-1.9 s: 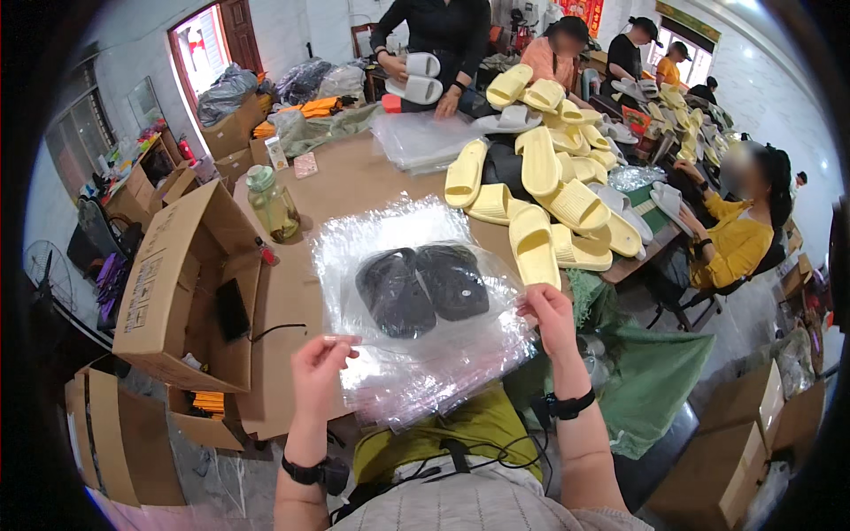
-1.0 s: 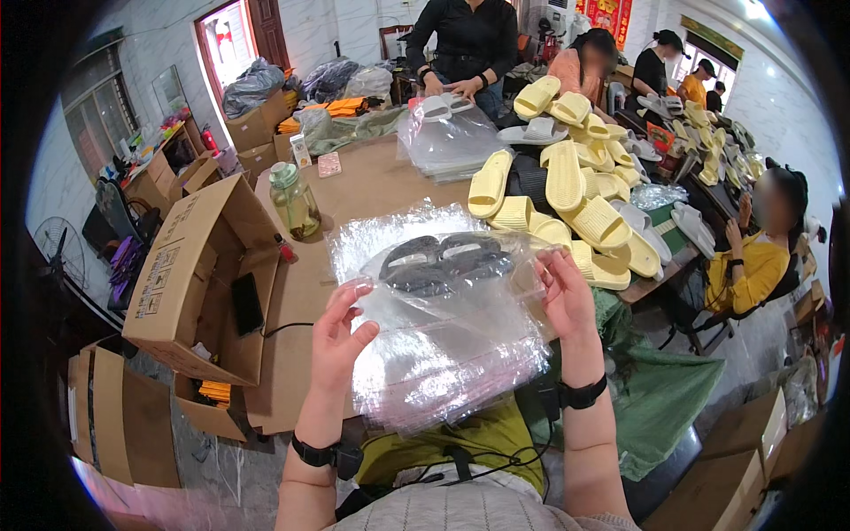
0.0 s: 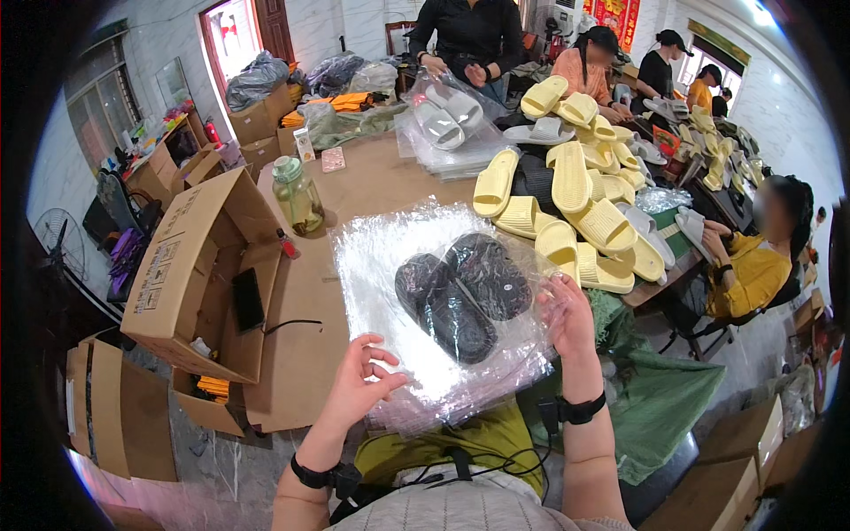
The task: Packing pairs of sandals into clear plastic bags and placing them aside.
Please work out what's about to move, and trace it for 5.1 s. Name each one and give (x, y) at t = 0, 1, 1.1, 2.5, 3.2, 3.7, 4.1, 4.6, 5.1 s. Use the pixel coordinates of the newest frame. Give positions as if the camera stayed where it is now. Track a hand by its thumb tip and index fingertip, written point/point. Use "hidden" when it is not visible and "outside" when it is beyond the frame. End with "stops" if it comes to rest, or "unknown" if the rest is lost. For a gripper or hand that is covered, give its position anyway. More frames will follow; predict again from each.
black sandals in a clear plastic bag: (462, 295) (443, 288) (444, 290) (434, 304) (449, 299) (449, 297) (452, 301) (452, 299) (489, 356)
left hand: (401, 374)/(386, 338) (360, 338)/(369, 326) (364, 348)/(375, 337) (411, 385)/(396, 338) (408, 391)/(374, 331) (407, 387)/(386, 340) stops
right hand: (557, 279)/(553, 279) (545, 291)/(544, 298) (539, 300)/(540, 306) (461, 338)/(477, 312) (441, 321)/(464, 309) (437, 302)/(453, 296) (444, 303)/(460, 300) (445, 298)/(456, 299) (502, 374)/(509, 369)

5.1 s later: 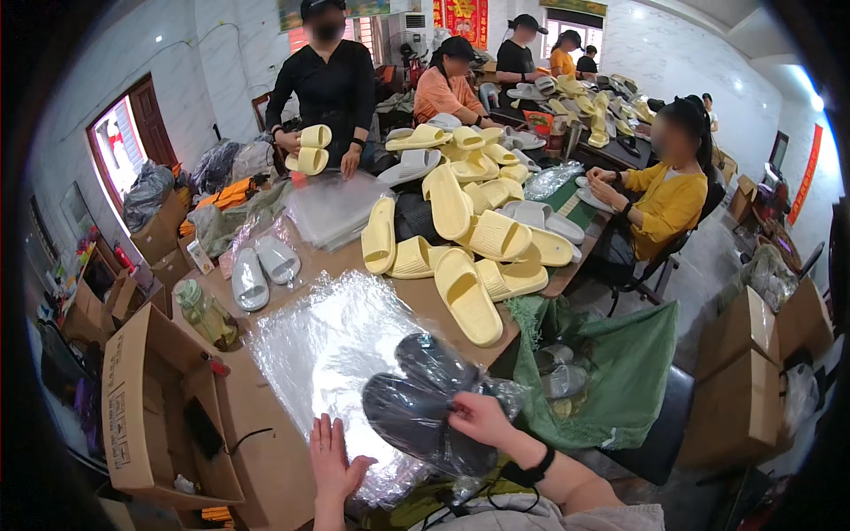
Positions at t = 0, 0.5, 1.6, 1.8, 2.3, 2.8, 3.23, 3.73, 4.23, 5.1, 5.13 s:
black sandals in a clear plastic bag: (432, 402) (614, 344) hidden hidden hidden hidden hidden hidden hidden hidden hidden
pair of yellow sandals: (466, 296) (466, 296) (464, 237) (431, 236) (365, 315) (384, 365) (383, 363) (450, 361) (518, 376) (449, 434) (446, 435)
clear plastic bag: (339, 365) (339, 365) (339, 365) (339, 365) (339, 365) (339, 365) (339, 365) (339, 365) (339, 365) (329, 384) (328, 383)
left hand: (374, 457)/(336, 422) (367, 455)/(334, 422) (373, 454)/(338, 422) (373, 452)/(339, 420) (375, 453)/(340, 420) (375, 453)/(340, 420) (372, 453)/(337, 421) (371, 466)/(341, 421) (378, 435)/(362, 409) (382, 437)/(381, 427) (385, 440)/(385, 430)
right hand: (451, 413)/(456, 406) (615, 349)/(617, 357) (488, 277)/(489, 267) (472, 285)/(472, 265) (431, 368)/(418, 348) (393, 400)/(402, 371) (370, 363)/(388, 354) (461, 365)/(473, 365) (525, 387)/(525, 379) (454, 441)/(468, 433) (449, 441)/(463, 433)

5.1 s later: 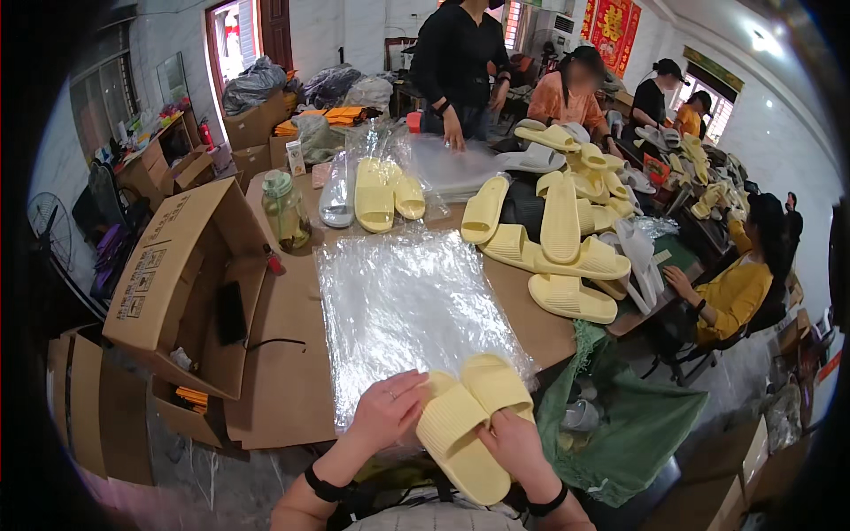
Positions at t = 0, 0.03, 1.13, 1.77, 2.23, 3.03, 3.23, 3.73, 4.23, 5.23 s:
pair of yellow sandals: (475, 419) (473, 419) (427, 328) stops
clear plastic bag: (414, 325) (415, 324) (416, 340) (417, 345) (418, 333) (415, 326) stops
left hand: (417, 396)/(422, 387) (419, 401)/(424, 391) (338, 414)/(347, 398) (358, 426)/(359, 425) (359, 386)/(346, 366) (397, 415)/(397, 379) (399, 417)/(398, 381) (403, 420)/(397, 382) (347, 341)/(341, 314) (329, 200)/(323, 202)
right hand: (477, 428)/(492, 426) (473, 425)/(488, 424) (497, 431)/(493, 422) (518, 390)/(515, 387) (503, 369)/(507, 372) (399, 420)/(397, 381) (419, 416)/(424, 375) (465, 397)/(483, 360) (414, 394)/(424, 357) (422, 394)/(433, 357)

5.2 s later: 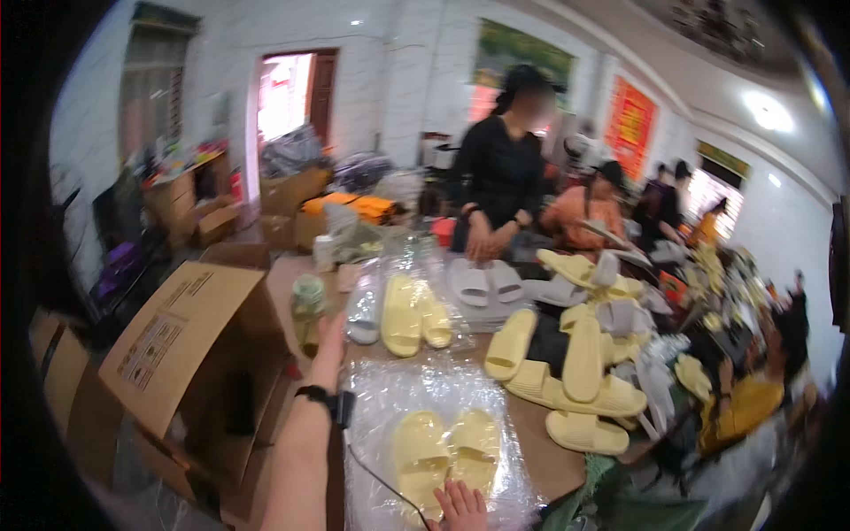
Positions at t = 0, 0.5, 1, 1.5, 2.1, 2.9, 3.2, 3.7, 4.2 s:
green water bottle: (311, 315) (328, 318) (401, 402) outside outside hidden hidden hidden hidden
left hand: (339, 314)/(332, 312) (335, 318)/(335, 312) (405, 433)/(415, 385) outside outside unknown
right hand: (426, 520)/(439, 488) (414, 523)/(427, 490) (440, 517)/(458, 474) outside/(448, 505) outside outside unknown

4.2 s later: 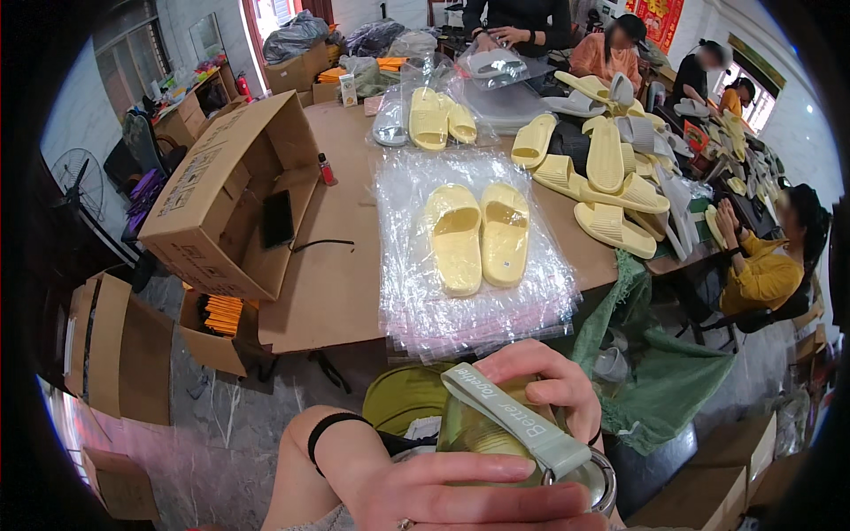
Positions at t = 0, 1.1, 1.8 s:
right hand: (570, 462)/(518, 391) (534, 458)/(526, 397) (534, 457)/(525, 394)

